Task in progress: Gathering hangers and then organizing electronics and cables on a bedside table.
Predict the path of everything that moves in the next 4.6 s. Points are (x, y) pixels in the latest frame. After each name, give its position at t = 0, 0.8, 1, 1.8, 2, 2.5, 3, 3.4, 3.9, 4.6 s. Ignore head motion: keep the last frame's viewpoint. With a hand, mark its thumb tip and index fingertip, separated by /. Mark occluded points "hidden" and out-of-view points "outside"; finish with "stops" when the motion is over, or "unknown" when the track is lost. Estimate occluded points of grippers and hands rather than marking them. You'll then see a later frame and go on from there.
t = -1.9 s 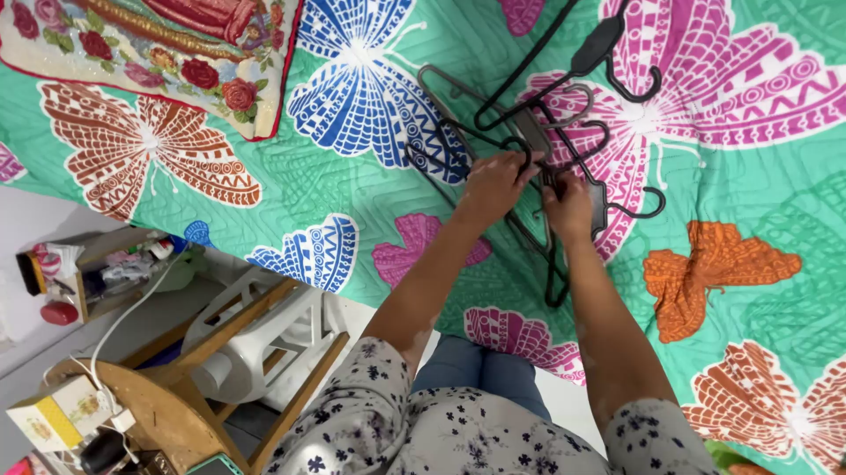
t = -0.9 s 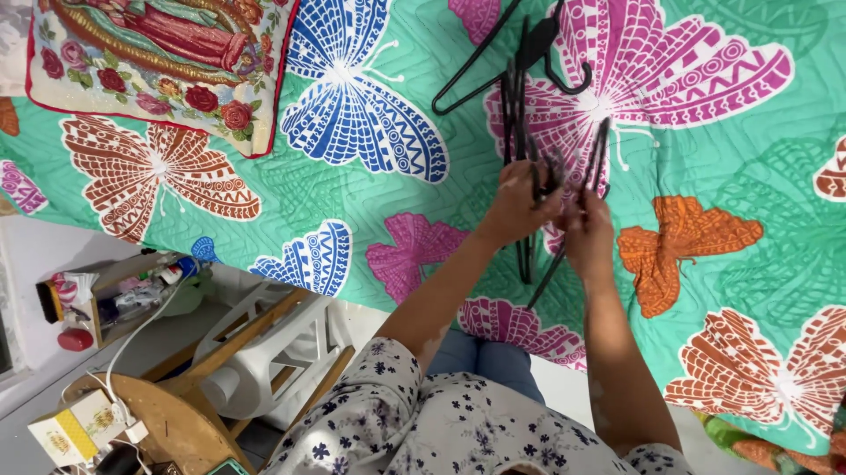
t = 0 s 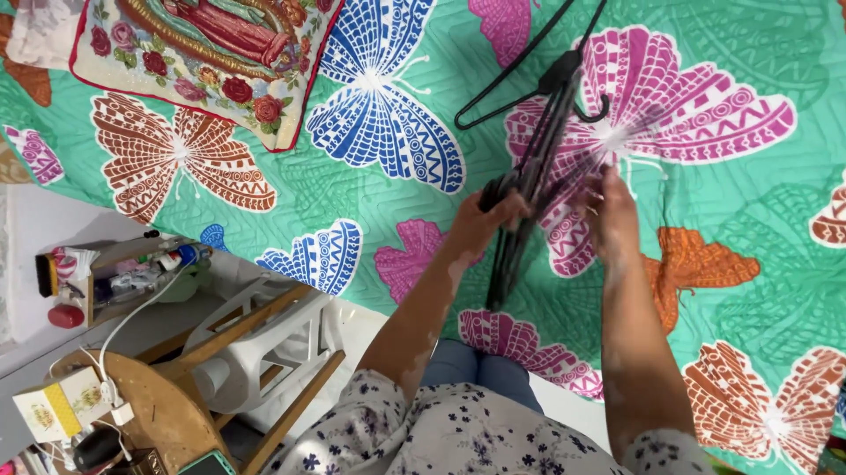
bunch of black and grey hangers: (526, 185) (430, 179) (425, 214) outside outside outside outside outside outside outside
black plastic hanger: (550, 73) (544, 105) (574, 164) hidden hidden hidden hidden hidden hidden hidden
left hand: (516, 199)/(528, 203) (468, 192)/(473, 190) (481, 211)/(487, 206) outside outside outside outside outside outside outside
right hand: (618, 169)/(600, 160) (565, 158)/(577, 150) (603, 194)/(598, 180) outside outside outside outside (825, 454)/(838, 443) (829, 403)/(819, 379) outside

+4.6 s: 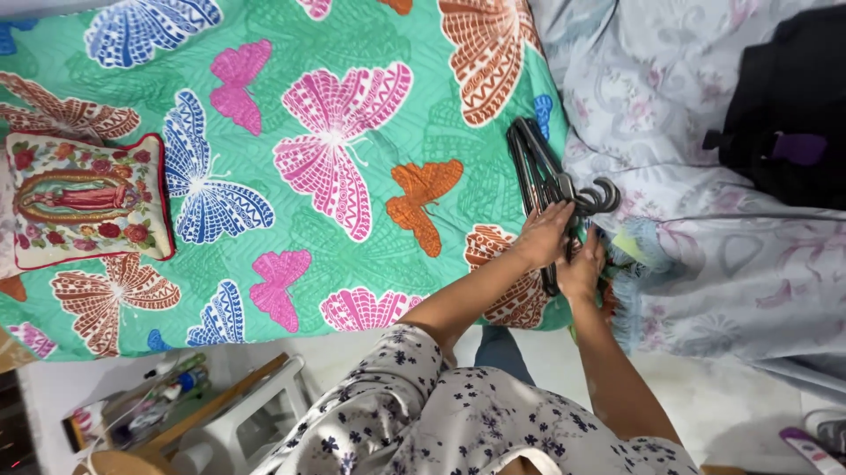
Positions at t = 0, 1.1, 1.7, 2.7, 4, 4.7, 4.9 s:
bunch of black and grey hangers: (550, 189) (397, 371) hidden hidden hidden hidden hidden
left hand: (565, 239)/(571, 199) (312, 403)/(292, 375) outside outside outside outside outside
right hand: (555, 250)/(595, 223) (308, 416)/(289, 384) outside/(215, 451) outside/(213, 467) outside outside outside

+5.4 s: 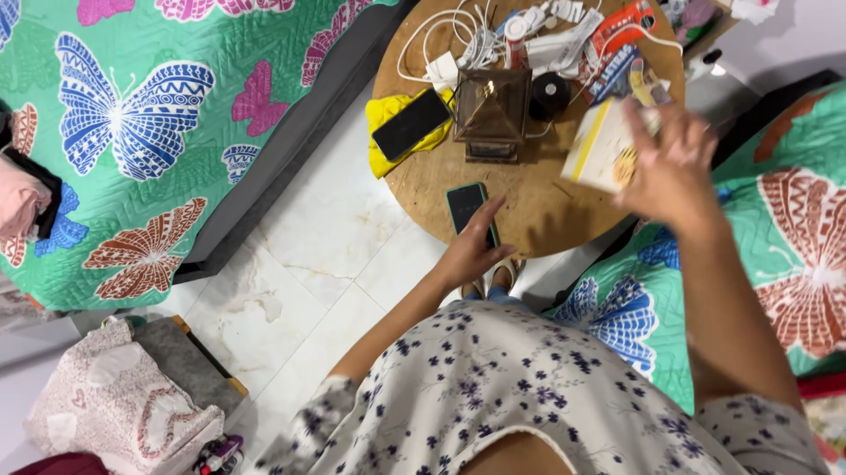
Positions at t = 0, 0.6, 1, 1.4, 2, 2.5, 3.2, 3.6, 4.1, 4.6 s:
small cardboard box: (595, 161) (515, 270) (517, 265) (506, 265) (517, 250) (535, 235) (540, 225) (545, 216) stops
white and yellow box lid: (608, 148) (518, 270) (559, 268) (544, 272) (516, 252) (539, 231) (539, 222) stops
left hand: (512, 248)/(502, 197) (508, 295)/(503, 218) (496, 301)/(485, 224) (490, 299)/(474, 217) (511, 283)/(491, 203) (545, 269)/(505, 198) (506, 264)/(494, 216) (503, 260)/(488, 220) (527, 244)/(516, 205) (625, 170)/(617, 124)
right hand: (617, 210)/(630, 105) (521, 308)/(520, 235) (530, 322)/(595, 226) (527, 329)/(578, 230) (531, 302)/(512, 215) (557, 269)/(525, 201) (553, 257)/(514, 197) (541, 277)/(518, 204) (621, 174)/(629, 160) (655, 36)/(658, 22)

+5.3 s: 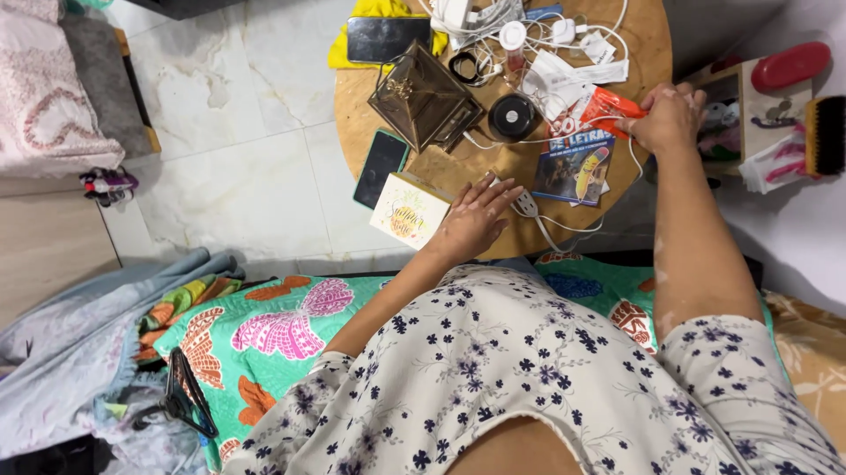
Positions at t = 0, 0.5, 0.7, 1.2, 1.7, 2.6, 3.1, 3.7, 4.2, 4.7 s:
white and yellow box lid: (408, 212) (408, 212) (404, 208) (416, 215) (415, 218) (374, 205) (398, 226) (462, 203) (468, 199) (437, 202)
orange packet: (612, 112) (622, 109) (619, 117) (518, 195) (468, 221) (422, 225) (418, 220) (412, 214) stops
narrow white sachet: (598, 74) (598, 74) (598, 74) (598, 74) (598, 74) (598, 74) (598, 74) (598, 74) (580, 71) (553, 144)
left hand: (503, 225)/(520, 188) (481, 224)/(490, 181) (443, 258)/(454, 184) (402, 247)/(437, 196) (401, 258)/(429, 196) (360, 252)/(353, 174) (378, 265)/(387, 193) (445, 244)/(476, 167) (459, 241)/(477, 157) (425, 245)/(430, 162)
right hand: (617, 126)/(647, 110) (631, 110)/(636, 100) (634, 123)/(636, 118) (533, 201)/(537, 195) (483, 227)/(485, 223) (428, 228)/(426, 213) (429, 220)/(423, 205) (581, 130)/(577, 106) (595, 109)/(582, 78) (569, 168)/(564, 157)

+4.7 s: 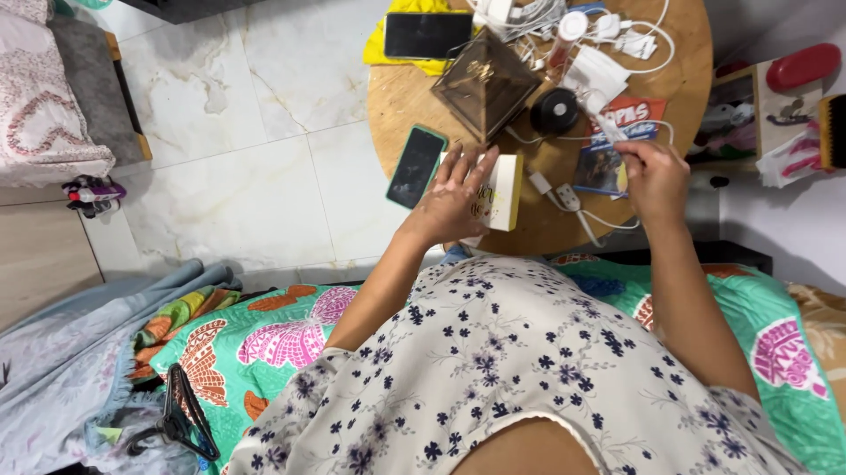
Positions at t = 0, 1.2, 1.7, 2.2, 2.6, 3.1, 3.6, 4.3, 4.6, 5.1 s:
white and yellow box lid: (492, 191) (366, 221) (372, 215) (381, 212) (391, 215) (389, 216) (394, 218) (402, 221) (406, 217) (422, 199)
narrow white sachet: (612, 131) (437, 185) (444, 177) (446, 181) (448, 198) (440, 202) (441, 190) hidden hidden hidden
left hand: (484, 234)/(495, 148) (372, 263)/(345, 185) (374, 257)/(353, 178) (382, 254)/(364, 174) (391, 258)/(377, 176) (388, 258)/(374, 177) (390, 260)/(378, 180) (397, 260)/(390, 184) (400, 259)/(394, 179) (419, 243)/(404, 160)
right hand: (625, 155)/(620, 144) (443, 195)/(442, 182) (445, 197)/(447, 185) (447, 191)/(448, 187) (452, 195)/(448, 186) (447, 196)/(443, 185) (444, 192)/(450, 186) (440, 200)/(451, 187) (445, 206)/(460, 188) (517, 162)/(532, 148)

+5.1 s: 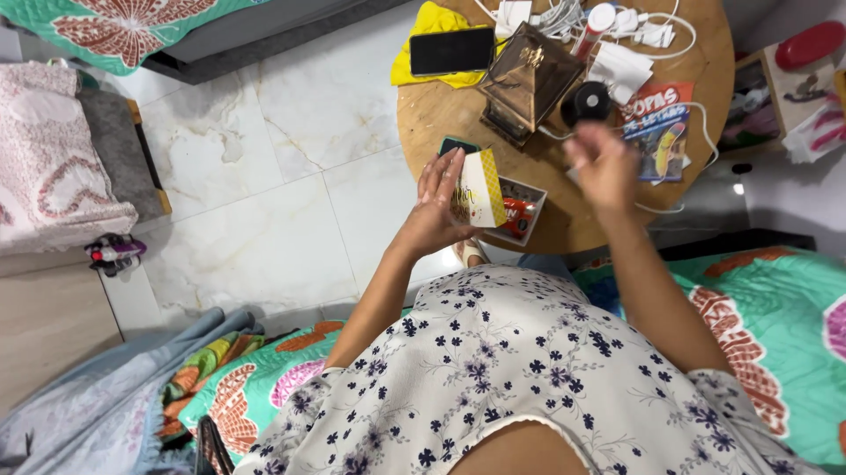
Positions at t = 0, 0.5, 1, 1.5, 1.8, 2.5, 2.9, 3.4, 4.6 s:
white and yellow box lid: (478, 189) (510, 173) (512, 168) (464, 174) (404, 188) (371, 198) (365, 166) (397, 123) (404, 108)
red tube with white cap: (595, 30) (595, 30) (623, 18) outside (431, 112) (434, 118) (439, 111) stops
left hand: (477, 236)/(459, 151) (511, 225)/(479, 145) (518, 223)/(476, 143) (479, 224)/(432, 151) (426, 232)/(377, 162) (393, 239)/(363, 165) (383, 185)/(376, 132) (411, 160)/(414, 88) (542, 209)/(549, 158)
right hand: (567, 145)/(580, 129) (600, 42)/outside (636, 26)/outside outside (432, 117)/(430, 83) (433, 122)/(419, 89) (425, 144)/(415, 102) (442, 182)/(440, 144) (614, 106)/(623, 80)

